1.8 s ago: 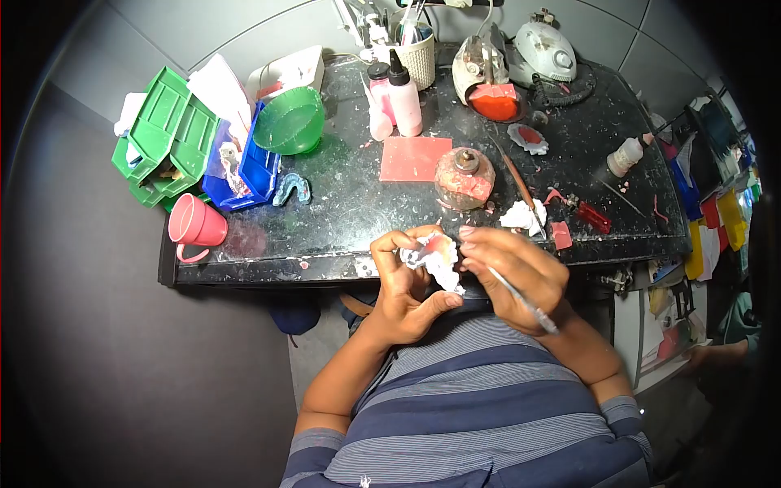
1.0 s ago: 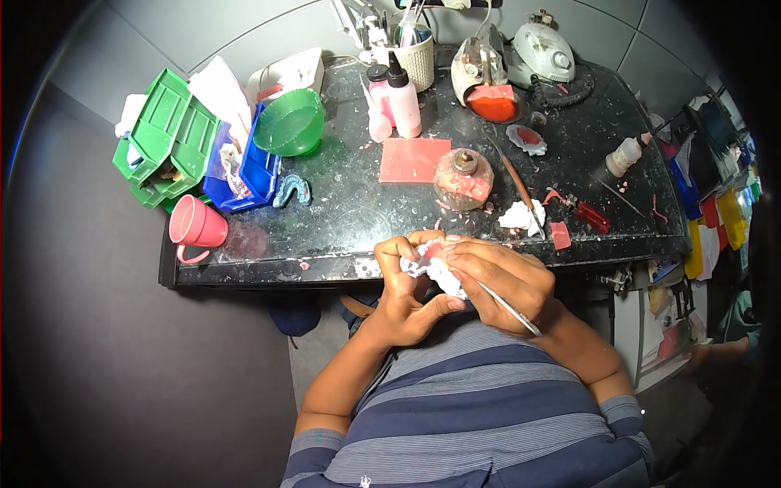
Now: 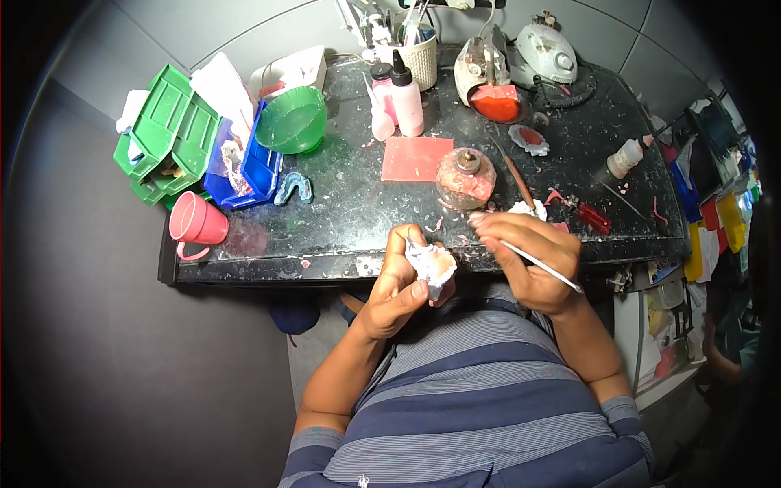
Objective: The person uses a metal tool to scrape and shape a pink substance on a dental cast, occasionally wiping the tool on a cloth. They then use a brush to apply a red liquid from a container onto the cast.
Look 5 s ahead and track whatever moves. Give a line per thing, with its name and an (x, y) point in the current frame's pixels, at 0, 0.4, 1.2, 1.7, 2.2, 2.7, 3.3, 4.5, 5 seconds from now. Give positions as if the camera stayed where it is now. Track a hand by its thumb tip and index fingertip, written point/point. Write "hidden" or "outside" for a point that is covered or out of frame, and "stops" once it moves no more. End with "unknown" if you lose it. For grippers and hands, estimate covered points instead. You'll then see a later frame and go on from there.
white dental cast with pink wax: (432, 265) (429, 265) (425, 271) (388, 235) (347, 224) (427, 280) (422, 294) (373, 207) (377, 207)
thin metal carving tool: (532, 259) (520, 278) (544, 287) (562, 275) (555, 245) (535, 273) (510, 304) (642, 183) (641, 180)
left hand: (428, 286)/(420, 238) (420, 289)/(416, 235) (391, 289)/(443, 231) (427, 268)/(364, 197) (393, 232)/(323, 192) (374, 237)/(437, 232) (395, 240)/(438, 270) (359, 235)/(360, 185) (368, 237)/(361, 184)
right hand: (492, 239)/(489, 228) (476, 270)/(473, 261) (498, 262)/(477, 243) (531, 249)/(513, 201) (529, 224)/(523, 194) (478, 284)/(478, 267) (447, 308)/(445, 291) (624, 180)/(614, 177) (619, 179)/(610, 175)

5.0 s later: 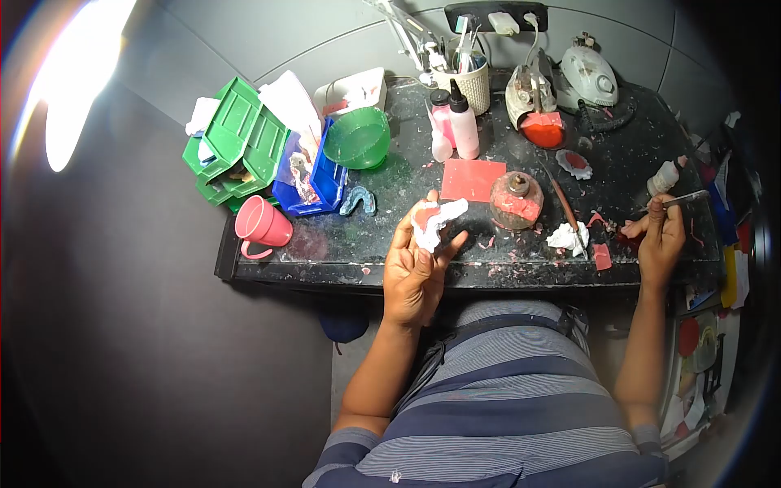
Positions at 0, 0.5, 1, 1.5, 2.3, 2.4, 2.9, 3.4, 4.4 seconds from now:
white dental cast with pink wax: (437, 222) (436, 222) (434, 222) (427, 237) (435, 250) (435, 249) (437, 252) (444, 251) (439, 244)
thin metal carving tool: (675, 201) (671, 202) (669, 202) (676, 205) (671, 206) (672, 206) (671, 203) (612, 184) (605, 182)
wooden-handled wax knife: (566, 209) (566, 209) (566, 209) (566, 209) (566, 209) (566, 209) (566, 209) (566, 209) (612, 196)
left hand: (428, 248)/(422, 201) (421, 248)/(423, 202) (412, 246)/(426, 203) (383, 226)/(436, 201) (389, 230)/(443, 208) (390, 230)/(444, 209) (391, 232)/(444, 212) (397, 238)/(449, 220) (398, 229)/(446, 212)
right hand: (655, 200)/(647, 197) (651, 198)/(644, 197) (648, 199)/(644, 198) (649, 204)/(643, 203) (644, 204)/(640, 204) (644, 204)/(640, 204) (643, 201)/(637, 207) (598, 196)/(620, 218) (622, 207)/(624, 196)

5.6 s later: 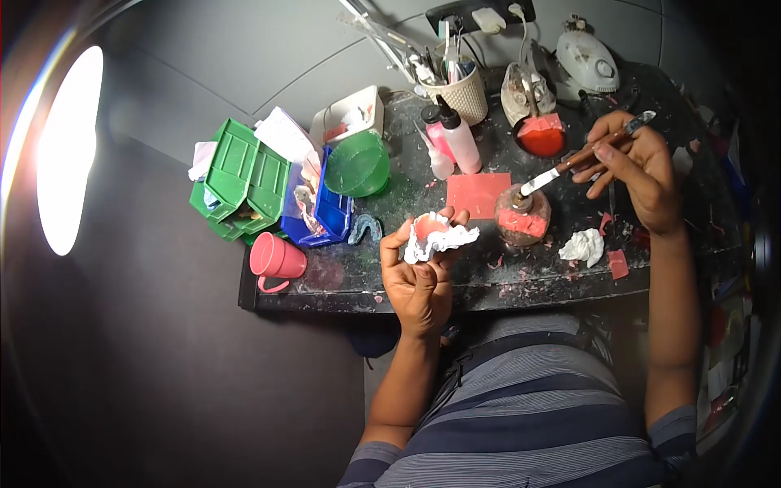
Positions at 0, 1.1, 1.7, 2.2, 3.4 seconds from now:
white dental cast with pink wax: (436, 237) (437, 234) (449, 231) (456, 234) (466, 236)
wooden-handled wax knife: (583, 155) (584, 158) (619, 123) (593, 150) hidden
left hand: (421, 268)/(412, 218) (409, 253)/(415, 208) (445, 248)/(418, 198) (477, 268)/(426, 198) (482, 271)/(445, 207)
right hand: (603, 146)/(591, 138) (600, 152)/(591, 144) (633, 119)/(625, 111) (615, 137)/(603, 131) unknown

